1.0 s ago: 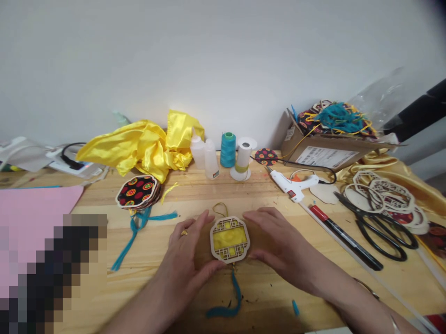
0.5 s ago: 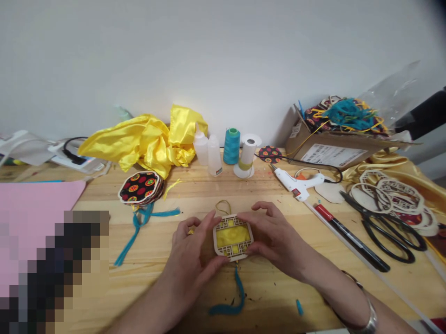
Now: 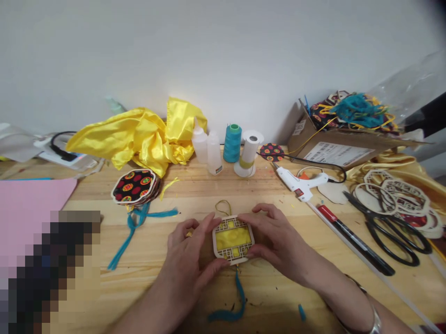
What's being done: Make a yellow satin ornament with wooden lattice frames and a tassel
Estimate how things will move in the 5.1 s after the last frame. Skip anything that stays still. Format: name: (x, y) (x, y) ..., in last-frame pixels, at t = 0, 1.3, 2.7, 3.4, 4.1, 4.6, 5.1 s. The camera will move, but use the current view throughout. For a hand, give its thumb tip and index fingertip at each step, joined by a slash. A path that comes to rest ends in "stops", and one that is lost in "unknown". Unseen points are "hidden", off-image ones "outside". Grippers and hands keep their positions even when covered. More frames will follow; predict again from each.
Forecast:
yellow satin lattice ornament with teal tassel: (233, 239) (235, 243) (236, 237) (242, 253) (217, 246) (125, 176) (129, 183)
left hand: (219, 251)/(215, 214) (192, 239)/(206, 238) (228, 232)/(225, 228) (228, 247)/(230, 230) (197, 238)/(198, 219) (109, 180)/(102, 173) (115, 181)/(112, 186)
right hand: (250, 248)/(240, 218) (269, 237)/(263, 225) (269, 237)/(259, 229) (258, 242)/(253, 245) (240, 242)/(232, 233) (248, 224)/(241, 224) (248, 223)/(242, 224)

